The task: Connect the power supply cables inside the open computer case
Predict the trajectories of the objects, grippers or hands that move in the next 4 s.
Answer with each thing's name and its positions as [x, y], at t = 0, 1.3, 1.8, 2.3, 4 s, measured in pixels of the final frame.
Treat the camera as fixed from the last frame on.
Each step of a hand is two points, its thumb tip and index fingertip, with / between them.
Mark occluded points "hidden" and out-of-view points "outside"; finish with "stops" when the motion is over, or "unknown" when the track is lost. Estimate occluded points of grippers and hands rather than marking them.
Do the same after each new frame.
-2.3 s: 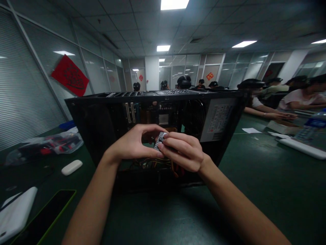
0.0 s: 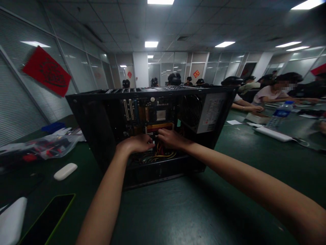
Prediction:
thick multicolored cable with 24-pin connector: [158, 144] [161, 144] [162, 144] [163, 144] [168, 145]
left hand: [154, 146]/[152, 148] [159, 142]/[156, 144] [159, 140]/[156, 143] [159, 142]/[157, 146] [103, 146]/[109, 149]
right hand: [162, 139]/[160, 140] [162, 137]/[160, 135] [166, 136]/[164, 135] [166, 137]/[165, 134] [200, 139]/[195, 137]

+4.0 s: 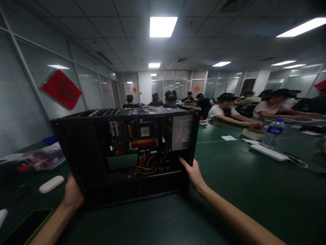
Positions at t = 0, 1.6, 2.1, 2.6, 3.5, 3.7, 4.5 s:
open black computer case: [132, 155] [222, 149] [224, 149] [217, 144] [210, 143] [208, 147] [145, 165]
left hand: [84, 161]/[91, 164] [240, 186]/[205, 159] [235, 188]/[211, 159] [223, 178]/[202, 153] [178, 163]/[170, 143] [165, 165]/[160, 145] [100, 185]/[99, 175]

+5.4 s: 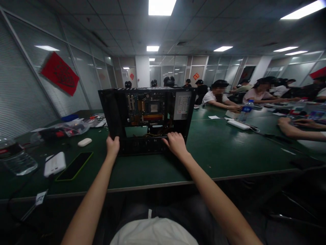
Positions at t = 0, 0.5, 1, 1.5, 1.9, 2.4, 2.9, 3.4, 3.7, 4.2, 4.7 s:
red, yellow and black drive power cable: [152, 135] [152, 135] [152, 135] [141, 136] [134, 132] [129, 129] [143, 158] [147, 177] [160, 177] [154, 165] [183, 128]
thin yellow and black power cable: hidden hidden hidden hidden hidden hidden [157, 133] [157, 133] [153, 134] [148, 119] [148, 115]
left hand: [117, 135]/[116, 131] [116, 138]/[112, 132] [134, 134]/[139, 130] [138, 132]/[139, 133] [133, 125]/[132, 121] [133, 130]/[133, 122] [140, 166]/[139, 165] [133, 156]/[135, 153] [148, 137]/[148, 136] [148, 119]/[147, 123] [151, 113]/[150, 118]
right hand: [163, 139]/[168, 138] [163, 139]/[168, 139] [164, 139]/[167, 139] [164, 140]/[168, 139] [164, 140]/[167, 139] [164, 139]/[166, 137] [144, 160]/[142, 152] [146, 167]/[148, 167] [154, 164]/[151, 164] [150, 149]/[147, 149] [156, 100]/[154, 114]

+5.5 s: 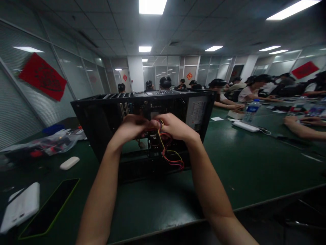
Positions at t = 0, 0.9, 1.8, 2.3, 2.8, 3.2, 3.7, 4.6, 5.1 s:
red, yellow and black drive power cable: [167, 146] [169, 151] [185, 138] [211, 136] [212, 140] [146, 167] [145, 170] [161, 140] [156, 132]
thin yellow and black power cable: [145, 129] [148, 127] [149, 117] [153, 131] [149, 116] [150, 123] [148, 129] [155, 117] [155, 121]
left hand: [152, 124]/[150, 128] [146, 128]/[148, 129] [146, 119]/[146, 122] [149, 134]/[144, 138] [142, 113]/[143, 116] [145, 123]/[143, 126] [142, 131]/[140, 135] [151, 118]/[151, 117] [151, 121]/[151, 122]
right hand: [149, 123]/[154, 129] [157, 127]/[155, 130] [172, 97]/[156, 119] [202, 83]/[184, 107] [187, 97]/[176, 116] [147, 152]/[151, 148] [147, 152]/[147, 149] [153, 121]/[151, 123] [137, 128]/[135, 121]

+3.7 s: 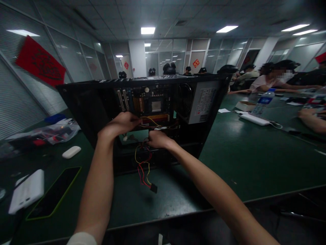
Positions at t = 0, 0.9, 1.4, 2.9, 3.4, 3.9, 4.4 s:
red, yellow and black drive power cable: [144, 162] [162, 132] [157, 123] [139, 137] [135, 146] stops
thin yellow and black power cable: [148, 120] [154, 106] [155, 110] [144, 117] [150, 134] [156, 144] [156, 148]
left hand: [142, 121]/[139, 126] [150, 106]/[151, 105] [150, 111]/[151, 111] [136, 117]/[137, 118] [148, 139]/[148, 134] [149, 146]/[153, 142] [149, 148]/[153, 150]
right hand: [148, 143]/[148, 141] [153, 111]/[151, 113] [136, 119]/[134, 111] [142, 142]/[138, 144] [156, 131]/[154, 135] [164, 143]/[163, 144] [162, 138]/[158, 140]

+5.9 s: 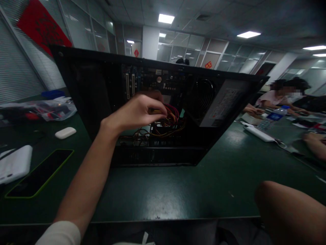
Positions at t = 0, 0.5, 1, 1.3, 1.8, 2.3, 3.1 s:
thick multicolored cable with 24-pin connector: [170, 114] [168, 123] [176, 136] [169, 123] [180, 121] [185, 110] [180, 106]
left hand: [165, 118]/[168, 117] [166, 129]/[177, 126] [174, 140]/[182, 140] [174, 132]/[179, 121] [171, 132]/[178, 123] [177, 120]/[176, 109] [169, 109]/[173, 85]

